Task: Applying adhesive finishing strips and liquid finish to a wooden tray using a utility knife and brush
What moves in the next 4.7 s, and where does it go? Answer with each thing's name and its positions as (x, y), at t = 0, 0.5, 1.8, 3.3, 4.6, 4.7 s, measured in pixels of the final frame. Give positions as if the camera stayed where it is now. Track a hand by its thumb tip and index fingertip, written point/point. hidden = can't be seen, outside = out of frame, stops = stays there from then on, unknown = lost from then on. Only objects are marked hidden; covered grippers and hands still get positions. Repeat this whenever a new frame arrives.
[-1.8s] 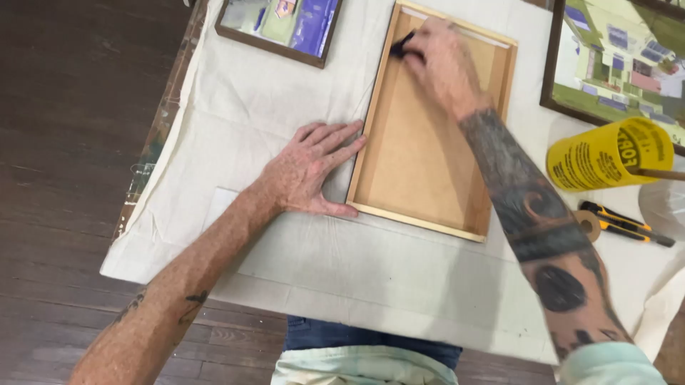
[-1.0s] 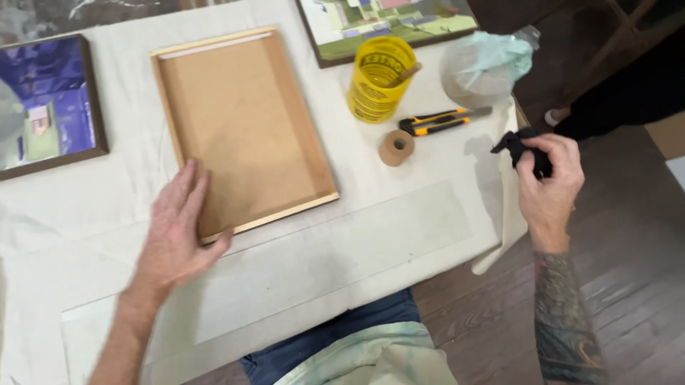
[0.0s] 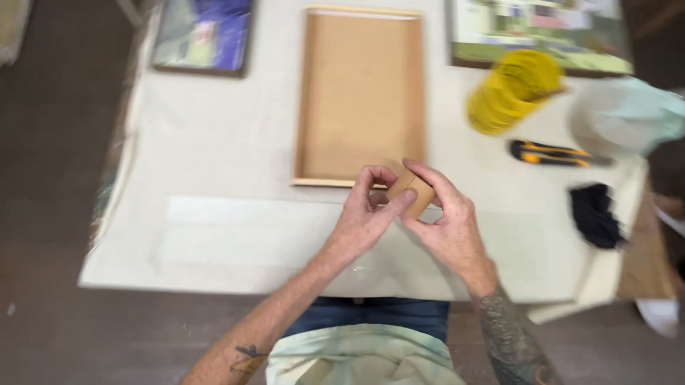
roll of brown tape: (411, 194) (334, 166) (344, 176) stops
left hand: (411, 195)/(397, 177) (286, 173)/(283, 150) (294, 185)/(294, 168) (291, 181)/(291, 178) (291, 183)/(290, 183) (293, 184)/(288, 183)
right hand: (397, 213)/(409, 163) (317, 189)/(315, 142) (332, 197)/(329, 155) (331, 196)/(328, 155) (332, 195)/(327, 153) (336, 193)/(331, 152)

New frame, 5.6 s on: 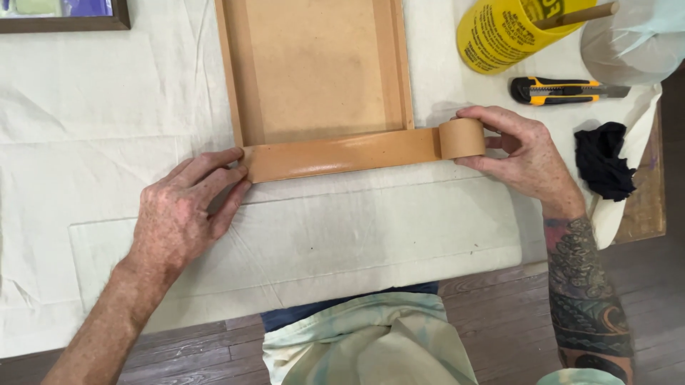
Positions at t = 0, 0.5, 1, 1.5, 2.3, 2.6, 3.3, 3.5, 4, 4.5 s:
roll of brown tape: (461, 139) (453, 141) (450, 142) (435, 144) (443, 147) (456, 145) (496, 147) (507, 161) stops
left hand: (247, 179)/(245, 170) (246, 178)/(246, 169) (244, 179)/(244, 170) (242, 179)/(242, 171) (270, 144)/(251, 150) (395, 149)/(391, 129) (439, 232)/(434, 219) (454, 216)/(450, 197) (467, 173)/(459, 144) (467, 137)/(461, 121)
right hand: (460, 165)/(461, 112) (454, 165)/(444, 114) (454, 165)/(441, 115) (444, 166)/(424, 116) (438, 163)/(420, 113) (445, 163)/(430, 117) (496, 138)/(491, 112) (508, 196)/(505, 177) (489, 155)/(490, 140) (483, 154)/(501, 121)

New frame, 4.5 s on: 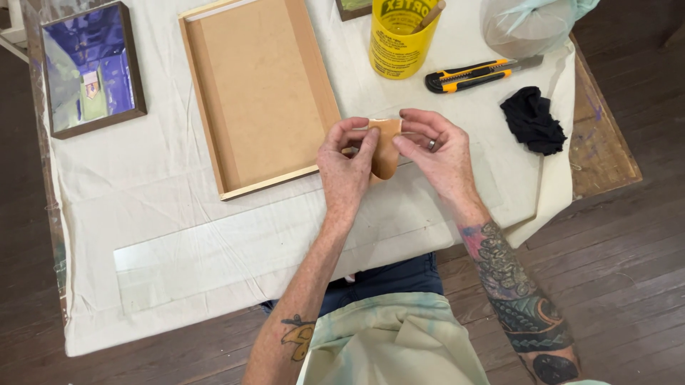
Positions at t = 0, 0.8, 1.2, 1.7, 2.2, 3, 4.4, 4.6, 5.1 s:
yellow and black utility knife: (478, 75) (478, 75) (478, 75) (478, 75) (478, 75) (478, 75) (609, 97) (518, 116) (479, 122)
left hand: (378, 132)/(370, 121) (380, 135)/(372, 126) (384, 139)/(377, 131) (377, 139)/(367, 124) (348, 133)/(349, 117) (371, 142)/(375, 120) (374, 145)/(373, 137) (375, 145)/(373, 134) (383, 156)/(375, 135)
right hand: (393, 141)/(404, 113) (396, 131)/(400, 121) (382, 129)/(384, 127) (417, 132)/(414, 120) (408, 133)/(408, 129) (401, 137)/(402, 133) (571, 70)/(594, 56) (505, 121)/(522, 98) (468, 115)/(480, 121)

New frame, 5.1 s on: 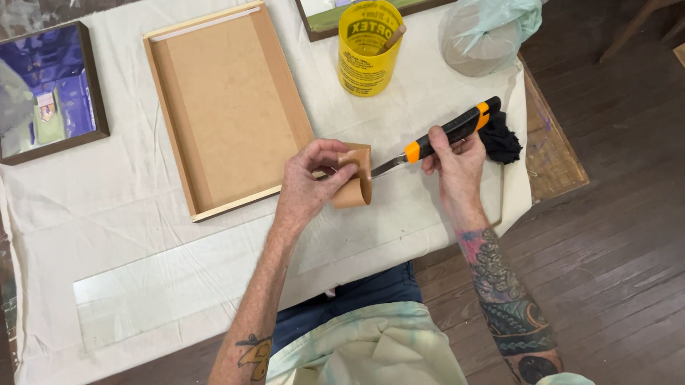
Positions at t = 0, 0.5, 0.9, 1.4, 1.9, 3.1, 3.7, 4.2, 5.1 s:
roll of brown tape: (359, 156) (356, 158) (353, 161) (354, 161) (355, 161) (379, 113) (374, 116) (381, 117) (381, 117)
strip of brown tape: hidden hidden hidden hidden hidden (345, 179) (351, 184) (521, 219) (549, 222)
yellow and black utility knife: (444, 135) (428, 133) (435, 132) (426, 137) (425, 135) (425, 118) (432, 116) stops
left hand: (356, 170)/(347, 150) (361, 170)/(352, 149) (358, 168)/(351, 149) (361, 171)/(354, 147) (362, 171)/(354, 146) (348, 161)/(351, 141) (350, 167)/(349, 146) (529, 190)/(534, 182) (556, 191)/(565, 192)
right hand: (434, 128)/(445, 133) (419, 125)/(427, 132) (426, 124)/(433, 131) (417, 128)/(423, 137) (416, 126)/(423, 134) (441, 122)/(417, 107) (398, 122)/(389, 90) (519, 218)/(524, 208) (536, 244)/(534, 237)

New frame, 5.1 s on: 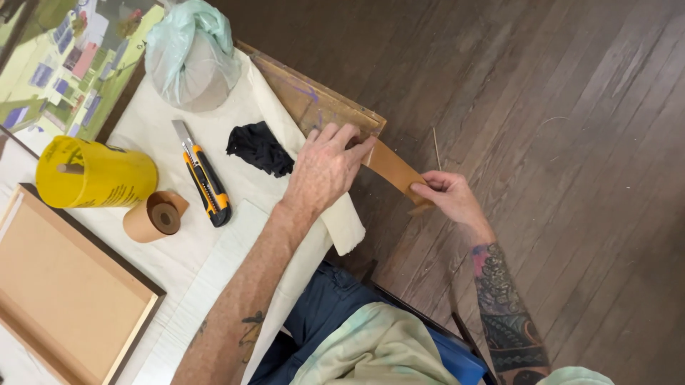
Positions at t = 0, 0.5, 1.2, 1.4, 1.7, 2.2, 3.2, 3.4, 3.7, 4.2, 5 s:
strip of brown tape: (395, 171) (370, 146) (361, 138) (338, 124) (323, 114) (314, 110) (260, 274) (216, 331) (211, 342) (220, 334) (220, 334)
yellow plastic cup: (96, 173) (96, 173) (96, 173) (96, 173) (96, 173) (96, 173) (96, 173) (96, 173) (96, 173) (96, 173) (110, 162)
left hand: (359, 154)/(372, 146) (325, 130)/(332, 116) (318, 119)/(320, 106) (291, 102)/(286, 89) (261, 83)/(262, 72) (252, 82)/(257, 72) (182, 335)/(172, 325) outside outside (90, 339)/(8, 344) (159, 184)/(50, 157)
right hand: (412, 189)/(410, 182) (392, 176)/(394, 172) (397, 171)/(396, 174) (383, 155)/(381, 159) (375, 146)/(375, 152) (375, 149)/(373, 150) (304, 250)/(303, 230) (210, 318)/(207, 319) (186, 348)/(176, 347) (106, 207)/(103, 204) (28, 171)/(39, 156)

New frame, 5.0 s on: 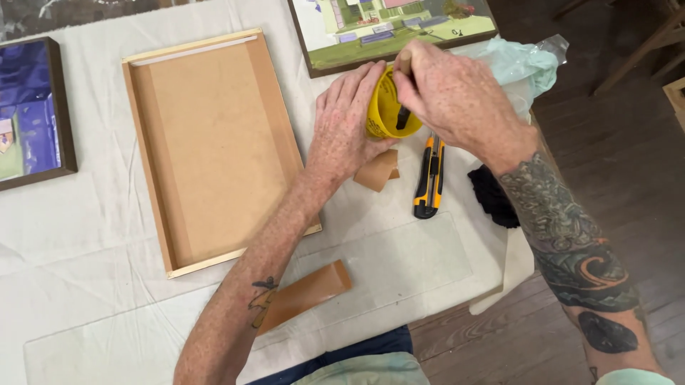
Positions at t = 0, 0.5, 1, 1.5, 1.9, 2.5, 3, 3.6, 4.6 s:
strip of brown tape: (302, 296) (302, 296) (302, 296) (288, 281) (284, 286) (284, 288) (281, 290) (286, 291) (274, 307)
foam brush with wooden handle: (406, 105) (444, 52) (362, 256) (278, 307) (251, 310) (361, 285) (254, 318) (401, 276) (335, 268)
yellow plastic cup: (393, 103) (380, 92) (302, 224) stops
left hand: (399, 147)/(380, 66) (395, 134)/(347, 60) (182, 341)/(176, 339) (218, 327)/(217, 310) (216, 327)/(214, 313) (219, 329)/(214, 312) (217, 333)/(210, 314) (215, 330)/(212, 313) (347, 353)/(319, 326)
right hand: (395, 76)/(409, 72) (491, 6)/(479, 15) (384, 253)/(365, 244) (283, 305)/(272, 305) (242, 315)/(239, 308) (355, 285)/(350, 284) (239, 329)/(247, 329) (396, 274)/(387, 273) (316, 275)/(314, 269)

